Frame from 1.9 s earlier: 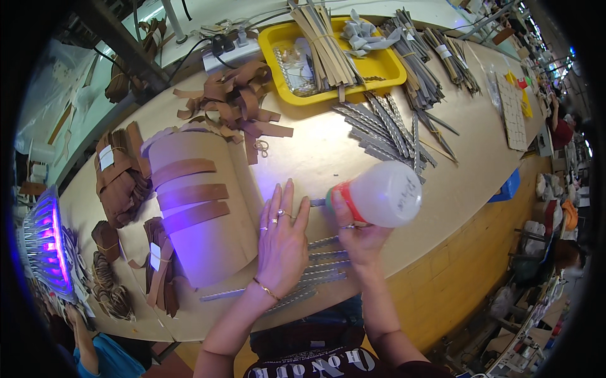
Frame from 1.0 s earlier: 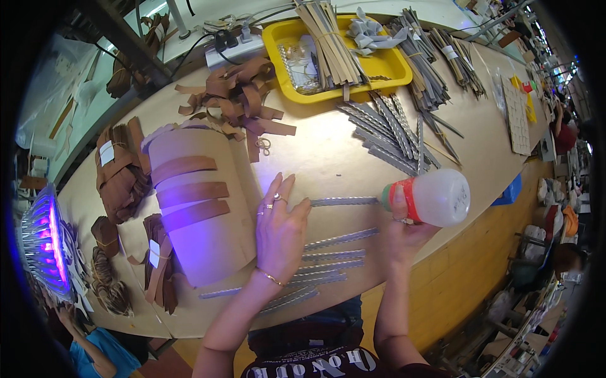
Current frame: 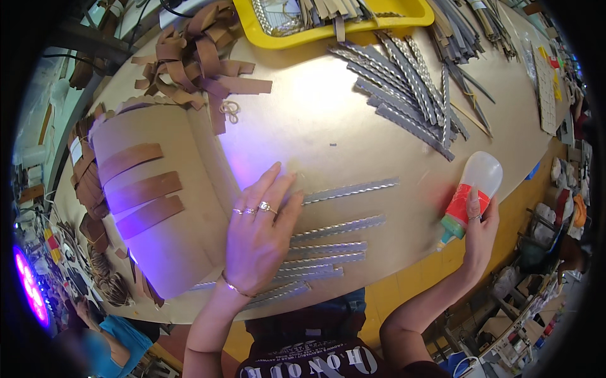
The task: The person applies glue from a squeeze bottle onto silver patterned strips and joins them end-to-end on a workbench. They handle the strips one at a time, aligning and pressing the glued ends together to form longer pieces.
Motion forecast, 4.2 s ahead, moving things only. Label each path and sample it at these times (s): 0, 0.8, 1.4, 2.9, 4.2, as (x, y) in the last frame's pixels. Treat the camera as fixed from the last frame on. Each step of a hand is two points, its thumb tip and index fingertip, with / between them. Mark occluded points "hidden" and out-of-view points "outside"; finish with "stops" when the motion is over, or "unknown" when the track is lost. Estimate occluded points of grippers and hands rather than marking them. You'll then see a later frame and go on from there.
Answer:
silver patterned strip: (348, 191) (350, 192) (347, 194) (161, 312) (339, 203)
left hand: (291, 211)/(293, 196) (291, 217)/(294, 200) (294, 217)/(293, 207) (138, 308)/(141, 300) (239, 267)/(225, 248)
right hand: (470, 189)/(482, 178) (483, 193)/(501, 182) (491, 204)/(511, 199) (243, 332)/(224, 333) (368, 208)/(372, 195)

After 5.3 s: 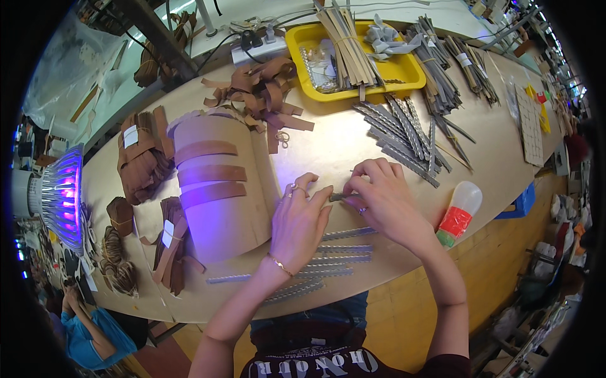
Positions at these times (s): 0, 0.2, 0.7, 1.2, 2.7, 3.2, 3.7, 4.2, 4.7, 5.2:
silver patterned strip: (341, 197) (337, 197) (338, 199) (338, 200) (367, 204) (361, 191) (336, 197) (334, 198) (334, 197) (342, 197)
gray backing strip: hidden hidden hidden hidden (477, 208) (401, 209) (369, 190) hidden hidden hidden
left hand: (328, 209)/(329, 192) (329, 205)/(332, 191) (330, 206)/(333, 194) (332, 206)/(334, 193) (327, 208)/(324, 203) (324, 211)/(321, 194) (326, 223)/(324, 204) (330, 225)/(324, 204) (331, 225)/(325, 202) (329, 224)/(328, 199)
right hand: (350, 203)/(350, 192) (345, 200)/(346, 193) (348, 198)/(347, 193) (350, 204)/(349, 195) (507, 233)/(508, 222) (389, 210)/(387, 205) (345, 196)/(341, 182) (342, 195)/(341, 175) (343, 196)/(345, 175) (344, 196)/(346, 181)

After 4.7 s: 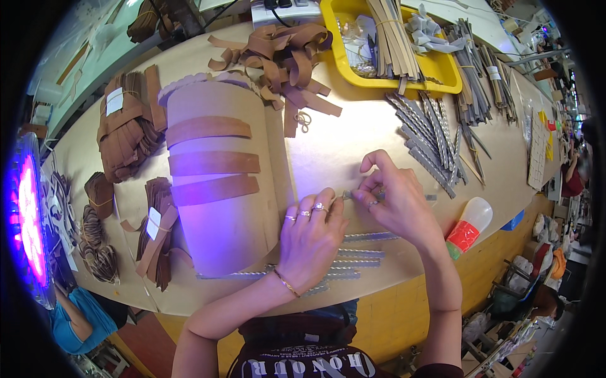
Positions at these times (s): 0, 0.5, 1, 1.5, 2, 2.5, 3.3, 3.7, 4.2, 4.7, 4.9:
silver patterned strip: (350, 195) (360, 195) (369, 194) (370, 194) (371, 193) (387, 193) (387, 194) (389, 193) (372, 196) stops
left hand: (342, 224)/(340, 199) (339, 222)/(342, 195) (334, 225)/(339, 198) (335, 225)/(339, 198) (341, 227)/(346, 199) (346, 226)/(356, 198) (345, 227)/(355, 199) (358, 227)/(363, 199) (366, 239)/(368, 201) (368, 237)/(367, 201) (370, 236)/(367, 201)
right hand: (360, 194)/(367, 172) (361, 195)/(366, 179) (384, 197)/(388, 196) (383, 197)/(387, 198) (385, 199)/(385, 202) (405, 199)/(409, 202) (407, 197)/(407, 201) (408, 199)/(406, 202) (393, 201)/(397, 206) (407, 202)/(411, 203) (405, 201)/(410, 202)

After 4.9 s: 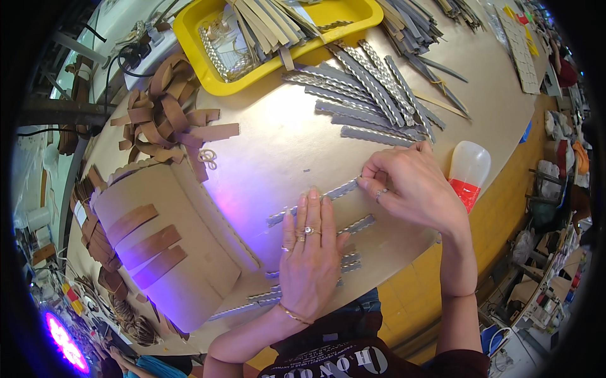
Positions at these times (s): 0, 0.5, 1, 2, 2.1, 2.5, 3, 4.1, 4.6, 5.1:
glue squeeze bottle with red label: (467, 180) (467, 180) (467, 180) (467, 180) (467, 180) (467, 180) (467, 180) (462, 191) (460, 187) (451, 252)
silver patterned strip: (320, 199) (320, 200) (321, 199) (257, 156) (260, 153) (255, 175) stops
left hand: (343, 235)/(323, 201) (361, 224)/(341, 189) (358, 224)/(341, 190) (295, 187)/(256, 155) (294, 186)/(257, 153) (299, 204)/(272, 171) (332, 254)/(327, 228) (309, 243)/(291, 211) (352, 262)/(341, 225) (294, 235)/(284, 212)
right hand: (368, 184)/(376, 181) (374, 181)/(379, 180) (370, 180)/(376, 177) (458, 164)/(466, 159) (443, 149)/(452, 142) (366, 111)/(377, 101) (388, 116)/(387, 114) (447, 178)/(472, 158) (465, 187)/(460, 152) (455, 280)/(416, 203)

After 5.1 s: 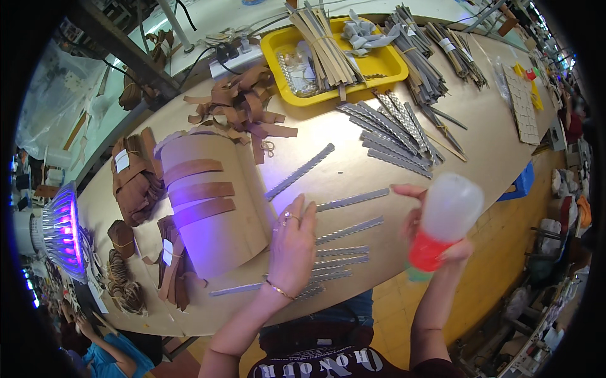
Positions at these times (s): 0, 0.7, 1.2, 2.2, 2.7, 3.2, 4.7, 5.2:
glue squeeze bottle with red label: (441, 227) (359, 259) (360, 259) (365, 258) (360, 257) (359, 255) (359, 254) (469, 175)
left hand: (318, 226)/(315, 205) (309, 226)/(313, 213) (307, 225)/(310, 211) (322, 205)/(328, 199) (321, 211)/(317, 209) (316, 211)/(310, 214) (304, 239)/(318, 214) (309, 239)/(318, 213)
right hand: (446, 252)/(417, 198) (377, 283)/(371, 238) (374, 281)/(368, 238) (374, 281)/(369, 237) (377, 280)/(366, 236) (379, 279)/(368, 235) (376, 277)/(370, 235) (448, 179)/(460, 158)

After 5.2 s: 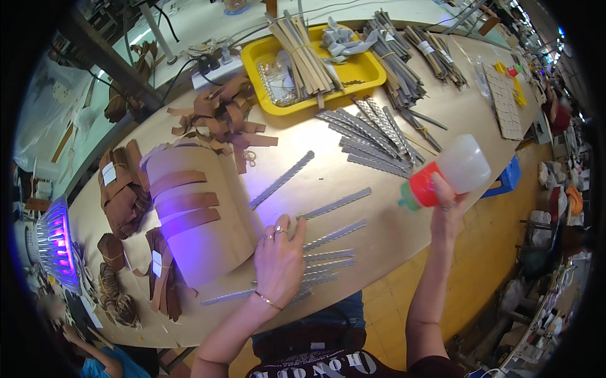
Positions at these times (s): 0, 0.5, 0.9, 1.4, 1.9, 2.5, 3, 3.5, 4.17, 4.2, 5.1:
glue squeeze bottle with red label: (445, 175) (411, 173) (392, 181) (360, 194) (375, 193) (448, 181) (438, 192) (438, 190) (437, 200) (437, 200) (433, 194)
silver patterned strip: (335, 204) (334, 205) (329, 208) (310, 215) (320, 211) (341, 202) (319, 245) (326, 248) stops
silver patterned strip: hidden hidden hidden hidden hidden hidden (371, 165) (375, 166) (352, 213) (351, 213) (345, 214)
left hand: (294, 245)/(301, 219) (295, 245)/(302, 220) (294, 248)/(301, 220) (293, 248)/(295, 220) (294, 246)/(295, 219) (320, 225)/(315, 205) (296, 255)/(293, 247) (352, 167)/(353, 158) (319, 237)/(322, 218) (327, 242)/(329, 218) (372, 253)/(360, 216)
right hand: (428, 180)/(440, 159) (389, 170)/(407, 162) (363, 181)/(382, 170) (322, 199)/(342, 183) (341, 195)/(363, 183) (466, 177)/(444, 166) (455, 185)/(431, 176) (455, 184)/(431, 175) (424, 196)/(436, 186) (424, 196)/(436, 186) (425, 186)/(438, 179)

